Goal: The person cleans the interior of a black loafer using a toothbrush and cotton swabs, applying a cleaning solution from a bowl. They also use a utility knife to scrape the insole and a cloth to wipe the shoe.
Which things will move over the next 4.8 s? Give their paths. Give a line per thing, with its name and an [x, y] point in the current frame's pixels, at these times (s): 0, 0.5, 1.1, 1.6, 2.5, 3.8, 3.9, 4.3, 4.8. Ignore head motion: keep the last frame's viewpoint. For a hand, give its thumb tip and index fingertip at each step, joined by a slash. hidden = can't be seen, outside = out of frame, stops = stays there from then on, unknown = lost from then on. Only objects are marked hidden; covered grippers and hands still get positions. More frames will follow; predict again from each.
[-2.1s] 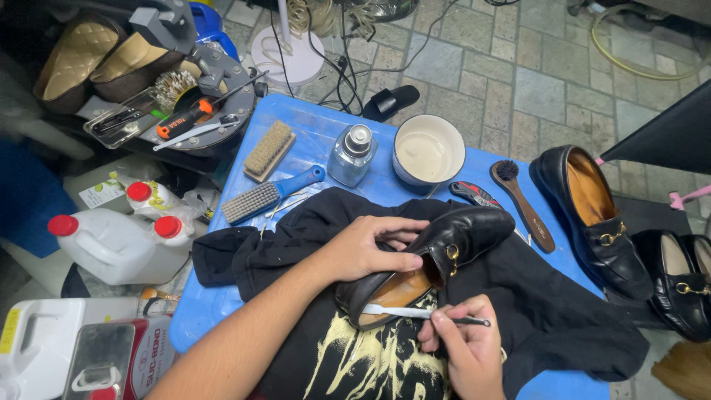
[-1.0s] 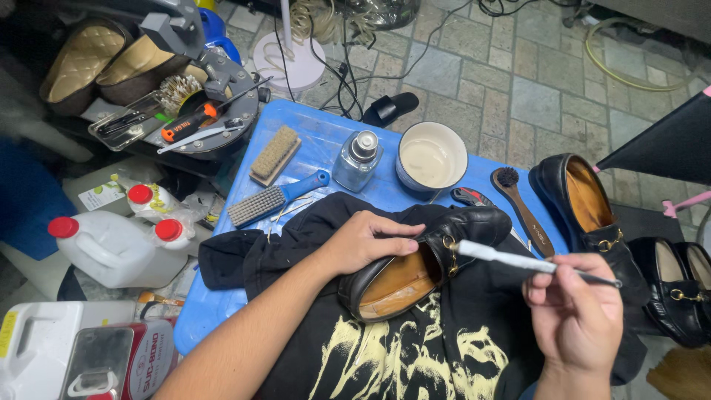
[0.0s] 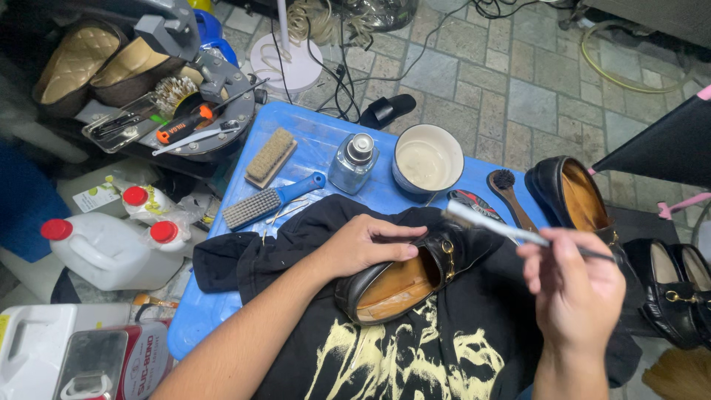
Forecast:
black loafer with gold buckle: [422, 267] [424, 273] [430, 280] [432, 276] [428, 275] [417, 259] [414, 258] [411, 257] [418, 259]
white toothbrush with dark handle end: [529, 236] [436, 319] [463, 337] [420, 363] [450, 337] [562, 329] [558, 291] [530, 250] [530, 250]
left hand: [415, 253]/[424, 235] [415, 267]/[425, 242] [422, 297]/[436, 253] [424, 296]/[429, 212] [422, 286]/[434, 234] [402, 256]/[414, 218] [399, 257]/[410, 218] [392, 260]/[403, 218] [405, 266]/[408, 221]
right hand: [565, 241]/[547, 237] [463, 322]/[450, 316] [470, 341]/[457, 338] [445, 365]/[441, 361] [443, 357]/[444, 359] [593, 356]/[584, 349] [574, 307]/[566, 299] [581, 314]/[634, 299] outside

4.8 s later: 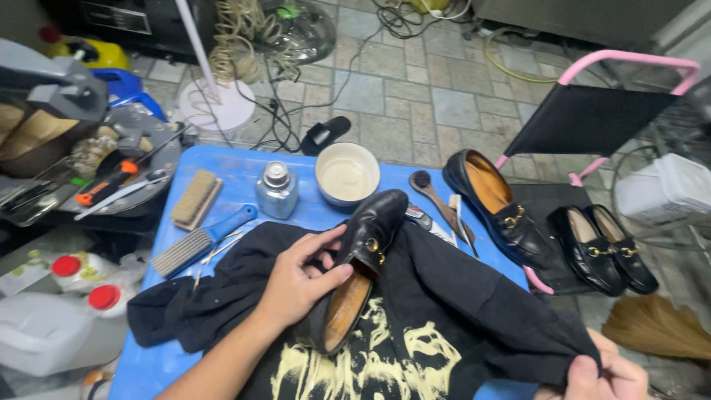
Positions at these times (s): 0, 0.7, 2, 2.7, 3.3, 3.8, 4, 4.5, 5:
black loafer with gold buckle: [359, 264] [360, 259] [363, 270] [360, 267] [363, 256] [362, 236] [344, 226] [323, 244] [322, 248]
black T-shirt with yellow print: [361, 339] [313, 342] [303, 348] [290, 353] [330, 354] [323, 339] stops
left hand: [347, 274]/[344, 230] [353, 270]/[349, 226] [355, 283]/[357, 241] [354, 277]/[353, 235] [336, 257]/[342, 224] [332, 262]/[316, 210] [318, 270]/[298, 204] [320, 263]/[319, 220] [303, 263]/[314, 225]
right hand: [577, 357]/[584, 351] [370, 330]/[352, 286] [355, 367]/[327, 336] [350, 338]/[343, 307] [513, 340]/[514, 325] [376, 314]/[378, 265] [376, 291]/[372, 245] [356, 297]/[354, 244] [404, 256]/[386, 240]

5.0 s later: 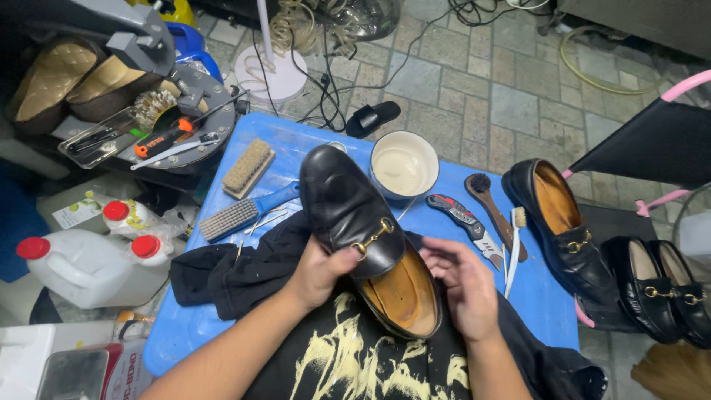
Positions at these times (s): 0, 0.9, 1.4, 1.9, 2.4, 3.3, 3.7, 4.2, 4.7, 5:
black loafer with gold buckle: [370, 240] [344, 298] [352, 311] [365, 277] stops
white toothbrush with dark handle end: [515, 252] [536, 250] [475, 224] [441, 179] [466, 206] [414, 279] [402, 291] [417, 275] [393, 297] [395, 288]
left hand: [353, 254]/[366, 216] [320, 337]/[340, 362] [339, 353]/[353, 259] [348, 316]/[368, 241] stops
right hand: [454, 264]/[436, 243] [534, 269]/[545, 258] [480, 249]/[485, 230] [450, 191]/[449, 180] [489, 225]/[492, 213] [412, 288]/[408, 275] [403, 298]/[401, 282] [417, 289]/[422, 278] [397, 306]/[400, 291] [403, 295]/[406, 285]

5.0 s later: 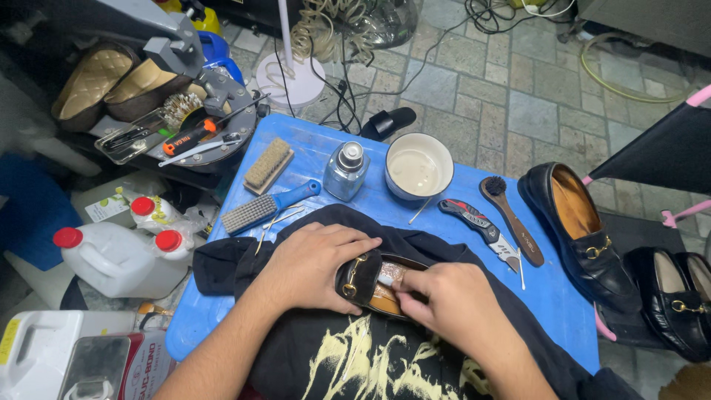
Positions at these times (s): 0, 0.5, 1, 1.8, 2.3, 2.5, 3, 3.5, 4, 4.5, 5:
black loafer with gold buckle: [367, 280] [369, 277] [366, 278] [368, 298] [362, 329] [357, 328] [435, 312] [417, 303] [422, 302] [415, 302] [425, 308]
white toothbrush with dark handle end: [400, 287] [433, 289] [442, 287] [467, 284] [451, 317] [442, 324] [448, 276] [408, 280] [479, 196] [432, 197] [442, 197]
left hand: [355, 316]/[378, 239] [355, 314]/[379, 239] [354, 316]/[377, 240] [369, 345]/[362, 253] [414, 289]/[404, 245] [440, 274]/[451, 271] [389, 227]/[395, 214] [367, 212]/[401, 231] [349, 213]/[394, 231] [353, 250]/[361, 227] [365, 252]/[365, 251]
right hand: [408, 295]/[412, 285] [433, 303]/[438, 293] [459, 303]/[461, 296] [498, 314]/[485, 291] [465, 341]/[460, 323] [458, 349]/[451, 335] [462, 300]/[456, 284] [427, 304]/[418, 285] [501, 207]/[489, 198] [446, 212]/[440, 204] [454, 208]/[448, 200]

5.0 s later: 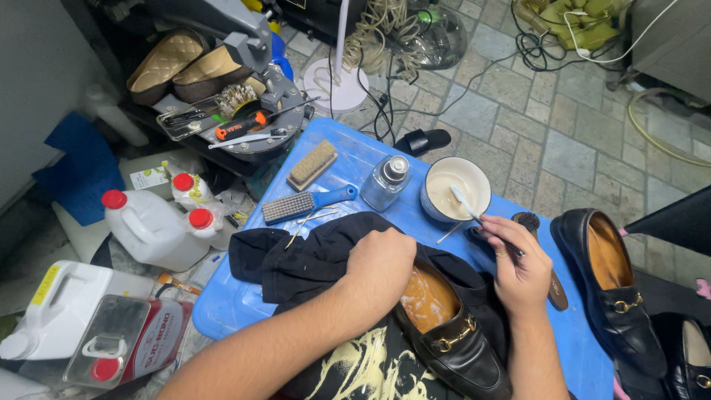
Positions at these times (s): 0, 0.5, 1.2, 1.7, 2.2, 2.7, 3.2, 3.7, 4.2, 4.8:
black loafer with gold buckle: [448, 327] [446, 329] [440, 323] [430, 323] [431, 325] [433, 324] [435, 326] [433, 327] [440, 326] [440, 329]
white toothbrush with dark handle end: [482, 220] [496, 217] [478, 324] [432, 295] [431, 299] [437, 297] [443, 300] [431, 297] [443, 287] [450, 287]
left hand: [395, 261]/[395, 260] [411, 257]/[406, 245] [386, 213]/[423, 247] [390, 213]/[423, 245] [387, 213]/[420, 247] [392, 212]/[420, 246] [397, 215]/[423, 248] [398, 217]/[428, 250] stops
right hand: [492, 233]/[488, 224] [509, 233]/[506, 220] [501, 342]/[494, 324] [450, 332]/[438, 311] [444, 323]/[431, 305] [467, 331]/[454, 315] [456, 322]/[446, 307] [454, 319]/[442, 307] [470, 315]/[454, 304] [465, 313]/[455, 300]

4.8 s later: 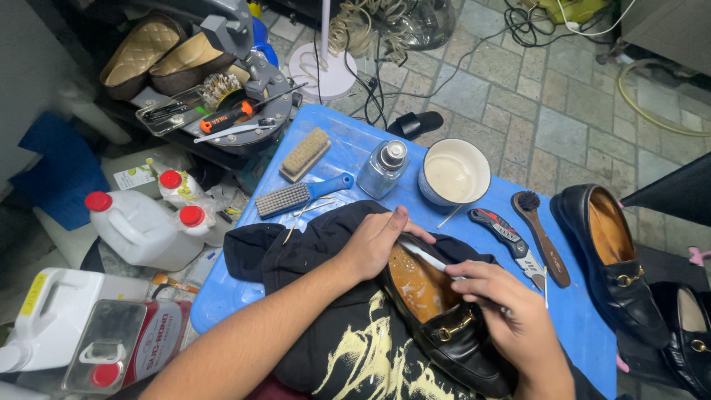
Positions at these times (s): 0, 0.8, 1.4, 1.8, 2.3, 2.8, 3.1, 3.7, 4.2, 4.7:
white toothbrush with dark handle end: [453, 273] [434, 289] [441, 280] [447, 294] [448, 295] [431, 291] [440, 272] [461, 274] [463, 286] [453, 292]
right hand: [468, 299]/[459, 286] [473, 310]/[461, 298] [463, 299]/[452, 288] [457, 315]/[449, 302] [460, 315]/[450, 304] [448, 312]/[438, 298] [464, 297]/[457, 284] [478, 296]/[469, 285] [477, 296]/[465, 288] [485, 303]/[472, 297]

